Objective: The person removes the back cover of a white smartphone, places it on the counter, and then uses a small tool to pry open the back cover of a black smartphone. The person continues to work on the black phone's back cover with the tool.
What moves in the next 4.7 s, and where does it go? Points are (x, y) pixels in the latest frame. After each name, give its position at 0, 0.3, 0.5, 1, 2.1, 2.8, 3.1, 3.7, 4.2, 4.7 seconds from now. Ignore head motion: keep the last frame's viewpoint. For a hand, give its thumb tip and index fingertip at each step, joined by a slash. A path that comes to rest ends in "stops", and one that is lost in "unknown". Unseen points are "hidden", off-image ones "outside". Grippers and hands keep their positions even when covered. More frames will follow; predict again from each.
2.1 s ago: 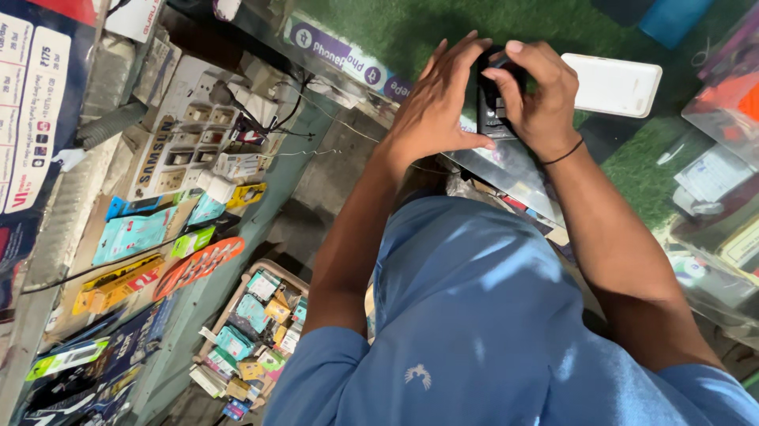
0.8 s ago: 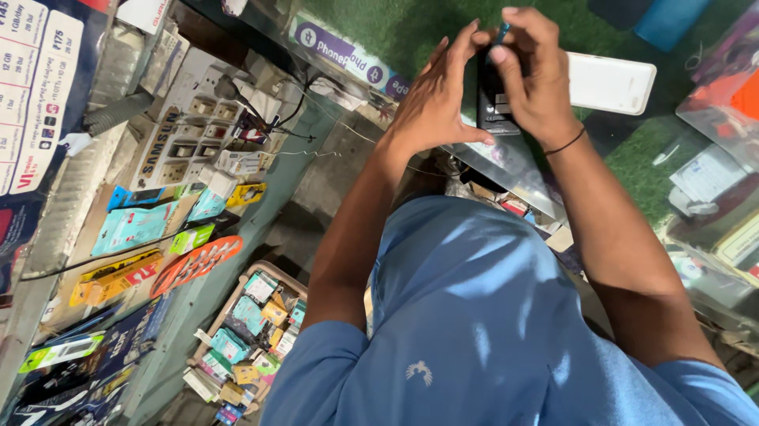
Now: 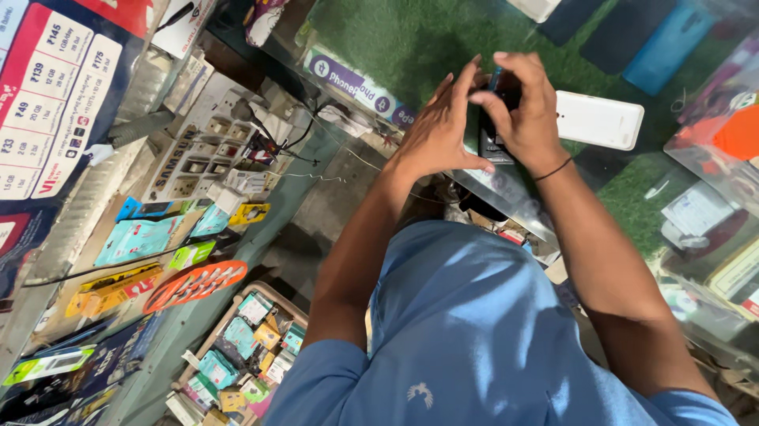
blue screwdriver: (495, 80) (496, 78) (498, 70) (497, 73) (512, 69) (600, 72) (600, 73) (585, 75) (570, 81) (536, 95)
black smartphone: (492, 130) (493, 130) (495, 125) (488, 127) (492, 126) (500, 123) (500, 123) (500, 124) (509, 128) (509, 131)
left hand: (491, 171)/(473, 57) (492, 171)/(471, 58) (491, 171)/(471, 56) (491, 171)/(470, 55) (490, 171)/(472, 56) (482, 120)/(469, 90) (483, 102)/(467, 103) (484, 96)/(476, 94) (507, 115)/(505, 109) (503, 115)/(504, 104)
right hand: (484, 91)/(504, 55) (483, 93)/(507, 54) (490, 85)/(507, 51) (486, 85)/(506, 50) (503, 84)/(530, 51) (578, 79)/(640, 58) (581, 81)/(642, 61) (566, 84)/(621, 65) (554, 89)/(599, 69) (528, 104)/(555, 85)

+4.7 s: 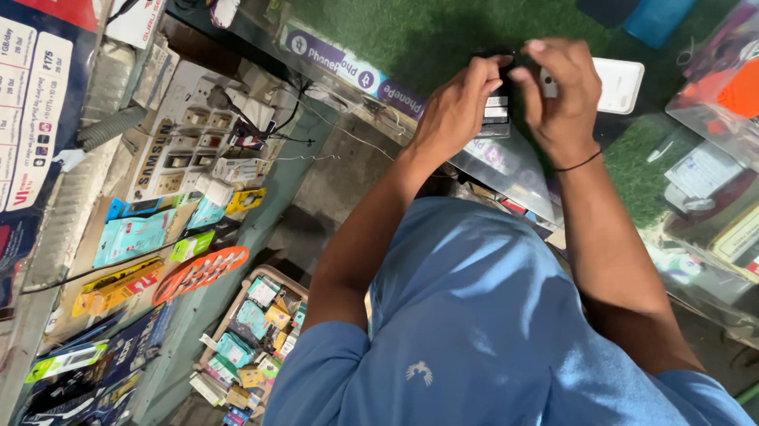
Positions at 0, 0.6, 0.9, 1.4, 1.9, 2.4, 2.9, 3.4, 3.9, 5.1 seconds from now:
blue screwdriver: (523, 57) (532, 48) (545, 34) (539, 32) (528, 38) (536, 37) (534, 41) (524, 42) (524, 40) (623, 58)
black smartphone: (497, 98) (496, 100) (496, 99) (497, 98) (496, 99) (497, 98) (497, 99) (494, 100) (493, 98) (482, 120)
left hand: (491, 81)/(491, 70) (492, 78)/(490, 67) (491, 77)/(490, 67) (492, 79)/(492, 64) (494, 77)/(490, 66) (491, 78)/(489, 67) (493, 77)/(487, 70) (486, 80)/(482, 71) (486, 79)/(483, 73) (501, 89)/(498, 84)
right hand: (516, 68)/(542, 45) (519, 62)/(552, 27) (532, 50)/(565, 14) (524, 49)/(554, 10) (521, 52)/(541, 24) (520, 49)/(549, 14) (522, 63)/(545, 27) (513, 59)/(536, 19) (517, 56)/(535, 14) (597, 68)/(672, 42)

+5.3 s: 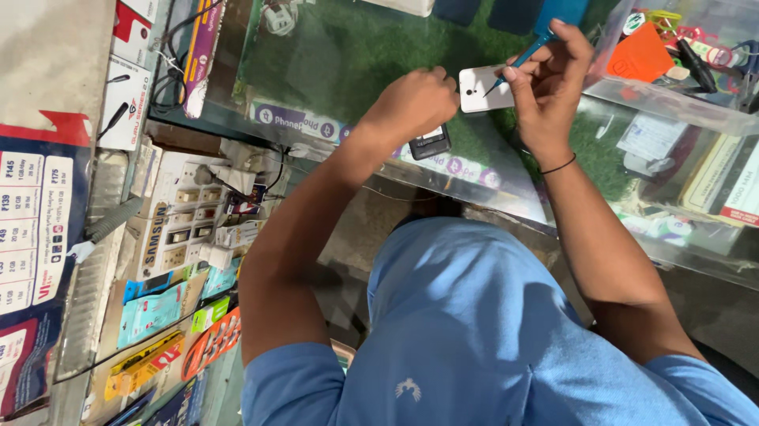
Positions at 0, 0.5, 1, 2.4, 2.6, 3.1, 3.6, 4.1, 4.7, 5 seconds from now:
blue screwdriver: (524, 56) (525, 56) (577, 39) (455, 46) (453, 46) (454, 47) (454, 47) (441, 43) (444, 36) (458, 32)
black smartphone: (427, 135) (427, 140) (427, 140) (427, 118) stops
left hand: (439, 103)/(436, 102) (445, 96)/(444, 99) (492, 78)/(506, 73) (426, 111)/(411, 77) stops
right hand: (508, 69)/(555, 32) (509, 68)/(556, 33) (561, 48)/(629, 18) (446, 58)/(470, 28) (444, 57)/(468, 28) (447, 58)/(466, 30) (446, 57)/(465, 27) (437, 55)/(447, 23) (441, 45)/(456, 14) (456, 34)/(478, 5)

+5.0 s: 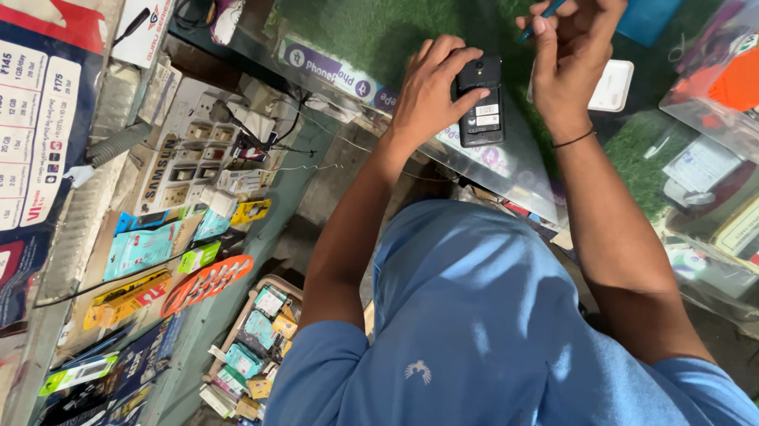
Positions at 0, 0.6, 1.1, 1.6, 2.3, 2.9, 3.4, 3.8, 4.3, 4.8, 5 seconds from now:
blue screwdriver: (546, 13) (537, 18) (538, 16) (546, 16) (598, 25) (610, 32) (644, 30) (662, 36) (672, 39) stops
left hand: (482, 94)/(476, 53) (483, 93)/(477, 51) (481, 92)/(475, 51) (483, 89)/(483, 52) (486, 58)/(489, 57) (489, 53)/(493, 59) (486, 52)/(493, 57) (487, 54)/(494, 57) (490, 57)/(495, 59) (481, 56)/(490, 57) (477, 57)/(485, 57)
right hand: (541, 15)/outside (536, 19)/outside (535, 16)/outside (548, 12)/outside (588, 28)/(655, 4) (609, 32)/(681, 12) (658, 29)/(737, 12) (674, 39)/outside (694, 47)/outside (688, 48)/outside (687, 47)/outside

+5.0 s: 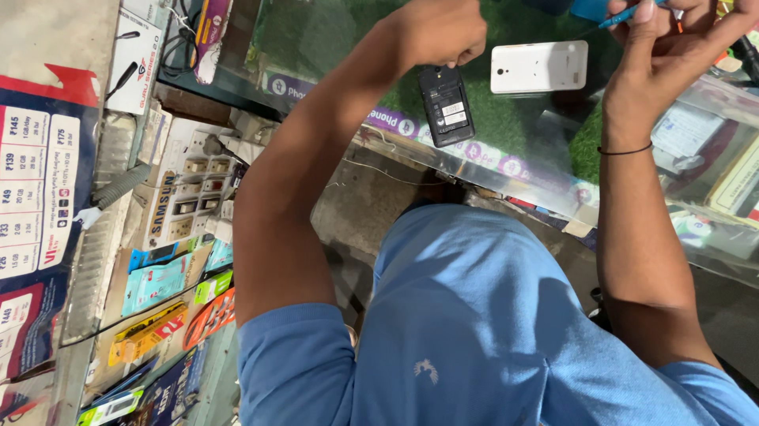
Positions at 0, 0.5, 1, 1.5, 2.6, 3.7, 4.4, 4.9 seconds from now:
blue screwdriver: (623, 15) (628, 22) (625, 16) (625, 16) (633, 14) (461, 30) stops
left hand: (442, 58)/(449, 57) (446, 52)/(450, 57) (445, 55)/(449, 56) (445, 54)/(451, 55) (516, 55)/(526, 52) (427, 85)/(418, 69) (423, 76)/(417, 69) (413, 68)/(414, 59)
right hand: (639, 17)/outside (645, 23)/outside (642, 18)/outside (639, 18)/outside (648, 19)/outside (454, 35)/(489, 4) (450, 38)/(485, 8) (455, 35)/(493, 7)

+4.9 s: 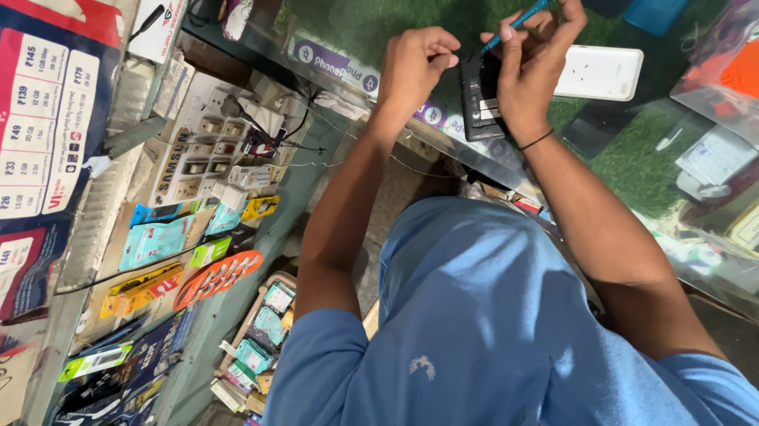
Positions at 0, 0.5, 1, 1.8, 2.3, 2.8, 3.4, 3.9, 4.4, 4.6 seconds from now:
blue screwdriver: (514, 25) (515, 25) (519, 21) (470, 28) (472, 23) (478, 27) stops
left hand: (454, 56)/(457, 46) (454, 66)/(455, 60) (456, 62)/(461, 47) (468, 83)/(457, 54) stops
right hand: (506, 27)/(552, 3) (508, 26)/(552, 5) (505, 25)/outside (461, 42)/(476, 8) (468, 37)/(476, 9) (477, 39)/(483, 16) (465, 43)/(485, 9) (471, 37)/(494, 13) (465, 35)/(486, 12) (481, 44)/(496, 14)

